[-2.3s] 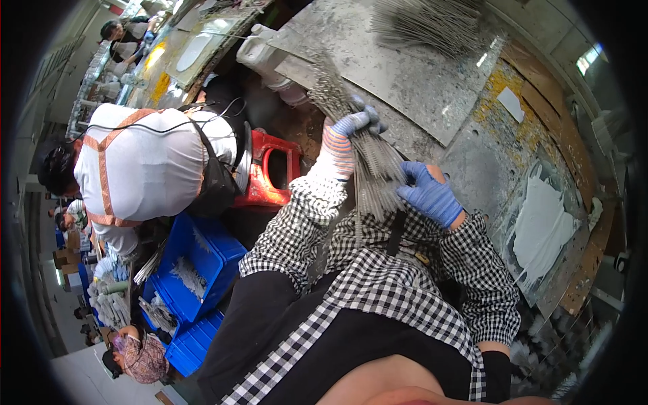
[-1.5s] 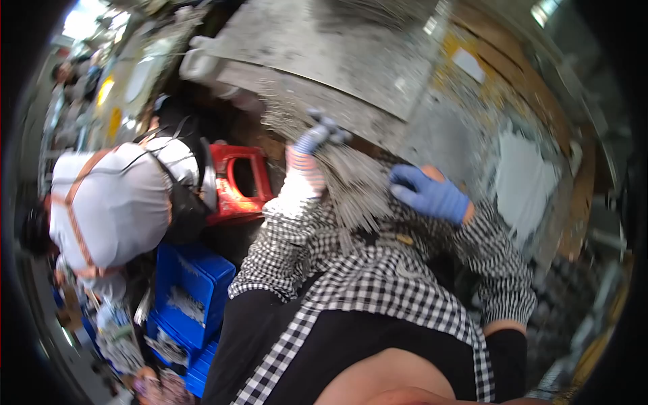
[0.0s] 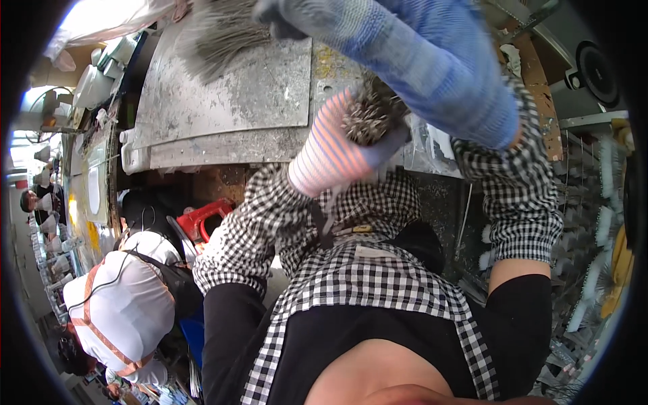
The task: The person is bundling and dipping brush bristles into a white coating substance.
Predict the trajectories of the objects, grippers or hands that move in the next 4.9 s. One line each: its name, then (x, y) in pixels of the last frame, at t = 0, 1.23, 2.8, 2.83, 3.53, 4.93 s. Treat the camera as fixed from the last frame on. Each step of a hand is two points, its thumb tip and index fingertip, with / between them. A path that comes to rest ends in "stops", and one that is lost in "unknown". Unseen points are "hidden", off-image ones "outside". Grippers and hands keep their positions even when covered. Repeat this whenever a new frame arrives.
bundle of gray metal bristles: (371, 119) (367, 146) (347, 155) (348, 155) (355, 156) (337, 184)
left hand: (392, 146)/(395, 124) (359, 133)/(361, 73) (350, 200)/(347, 189) (350, 202)/(347, 193) (360, 215)/(355, 192) (333, 197)/(360, 119)
right hand: (299, 46)/(283, 38) (360, 117)/(356, 89) (346, 204)/(346, 192) (348, 203)/(348, 194) (353, 205)/(354, 190) (356, 246)/(345, 223)

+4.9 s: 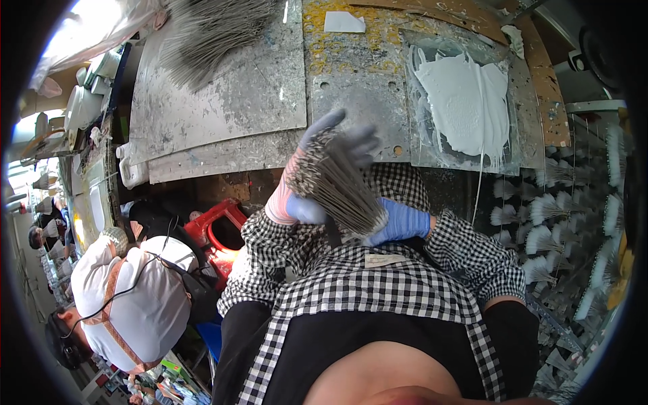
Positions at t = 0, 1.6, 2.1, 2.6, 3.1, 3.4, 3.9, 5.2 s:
bundle of gray metal bristles: (339, 187) (336, 66) (343, 100) (343, 160) (355, 165) (380, 168) (368, 89) (368, 99)
thin spreading rod: (482, 147) (482, 147) (482, 147) (482, 147) (482, 147) (482, 147) (482, 147) (455, 131)
left hand: (335, 212)/(357, 122) (380, 84)/(369, 56) (381, 120)/(372, 106) (379, 217)/(379, 192) (361, 196)/(361, 166) (425, 218)/(461, 88) (405, 83)/(400, 66) (371, 88)/(355, 79)
right hand: (363, 244)/(350, 220) (342, 137)/(329, 17) (341, 162)/(352, 100) (359, 215)/(366, 184) (365, 229)/(358, 218) (386, 221)/(359, 155) (367, 108)/(365, 86) (471, 212)/(462, 212)

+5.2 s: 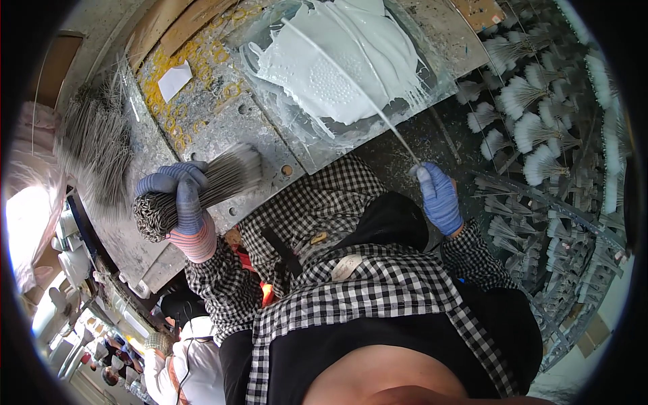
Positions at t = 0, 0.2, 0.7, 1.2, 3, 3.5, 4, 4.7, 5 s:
bundle of gray metal bristles: (197, 189) (199, 189) (199, 191) (195, 193) hidden (357, 65) (358, 65) (365, 63) (375, 68)
thin spreading rod: (356, 88) (343, 97) (383, 91) (399, 95) stops
left hand: (190, 179)/(174, 183) (188, 178)/(174, 185) (183, 183)/(172, 188) (186, 179)/(164, 180) (293, 112)/(307, 75) (369, 39)/(366, 30) (384, 55)/(377, 29) (400, 46)/(388, 34) (389, 55)/(381, 44)
right hand: (422, 169)/(414, 171) (412, 173)/(404, 178) (430, 159)/(423, 163) (438, 136)/(468, 110) (279, 127)/(273, 114) (340, 71)/(336, 52) (342, 72)/(341, 46) (354, 68)/(362, 49) (343, 71)/(357, 46)

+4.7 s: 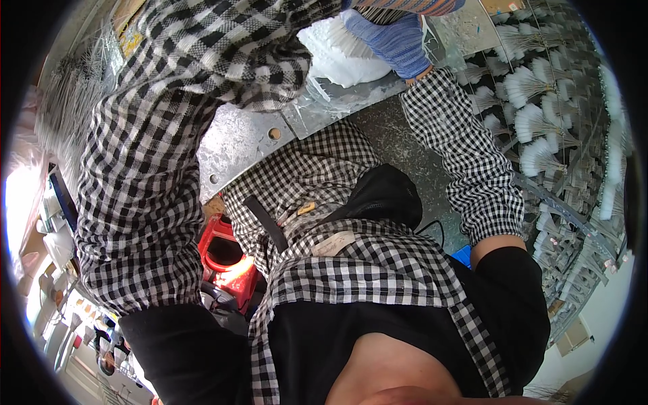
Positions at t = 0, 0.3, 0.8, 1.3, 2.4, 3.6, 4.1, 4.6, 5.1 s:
bundle of gray metal bristles: (377, 17) (389, 23) (290, 52) (194, 109) (99, 128) (120, 168) (192, 129) (203, 116) (191, 125)
yellow rubber band: hidden hidden hidden hidden (91, 101) hidden hidden hidden (139, 165)
right hand: (358, 27)/(370, 7) (348, 28)/(365, 4) (330, 35)/outside (215, 50)/(202, 33) (108, 80)/(102, 89) (64, 186)/(21, 181) outside outside (333, 355)/(323, 346)

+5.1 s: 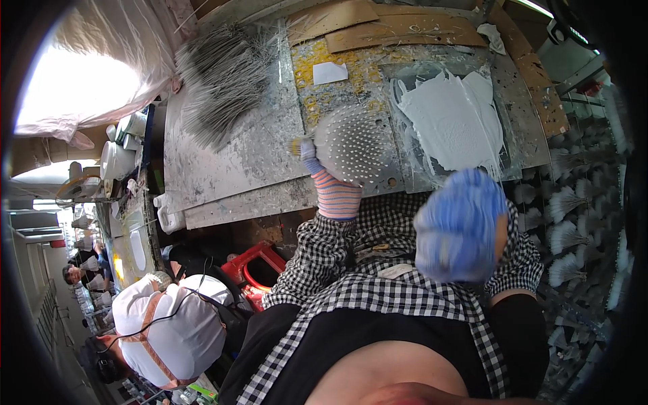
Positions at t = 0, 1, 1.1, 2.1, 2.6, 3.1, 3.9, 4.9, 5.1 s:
bundle of gray metal bristles: (344, 147) (392, 90) (397, 92) (466, 117) (385, 72) (351, 120) (259, 93) outside outside
yellow rubber band: (295, 148) hidden hidden (486, 122) (350, 42) (299, 50) (223, 75) outside outside
left hand: (305, 139)/(336, 118) (414, 76)/(390, 55) (421, 75)/(398, 56) (461, 125)/(473, 103) (416, 72)/(395, 60) (354, 124)/(371, 116) (258, 78)/(257, 65) outside outside
right hand: (423, 247)/(422, 238) (409, 133)/(415, 117) (413, 132)/(419, 116) (442, 132)/(450, 127) (495, 131)/(507, 120) (447, 168)/(454, 161) (330, 18)/outside outside outside

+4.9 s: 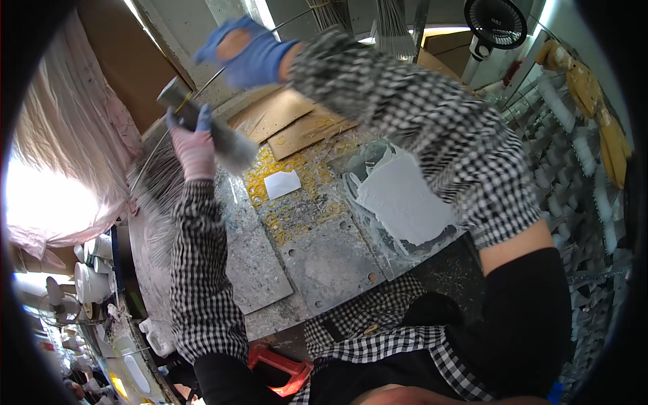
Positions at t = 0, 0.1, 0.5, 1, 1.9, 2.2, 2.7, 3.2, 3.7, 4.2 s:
bundle of gray metal bristles: (208, 126) (227, 89) (285, 50) (282, 55) stops
yellow rubber band: (183, 103) (210, 68) (273, 22) hidden hidden hidden hidden hidden hidden hidden
bundle of gray metal bristles: hidden hidden hidden (188, 232) (199, 255) (206, 265) (221, 320) (204, 308) (261, 263) (271, 247)
left hand: (209, 105)/(174, 105) (238, 79)/(218, 69) (314, 110)/(278, 76) (202, 239)/(180, 200) (206, 255)/(197, 231) (213, 270)/(201, 245) (225, 321)/(212, 303) (220, 326)/(204, 304) (297, 276)/(246, 242) (293, 253)/(272, 236)
right hand: (221, 69)/(203, 58) (266, 42)/(257, 21) (321, 190)/(310, 183) (238, 237)/(242, 227) (202, 220)/(201, 215) (204, 224)/(199, 222) (200, 229)/(196, 231) (233, 270)/(216, 232) (254, 275)/(232, 240) (128, 305)/(100, 313)

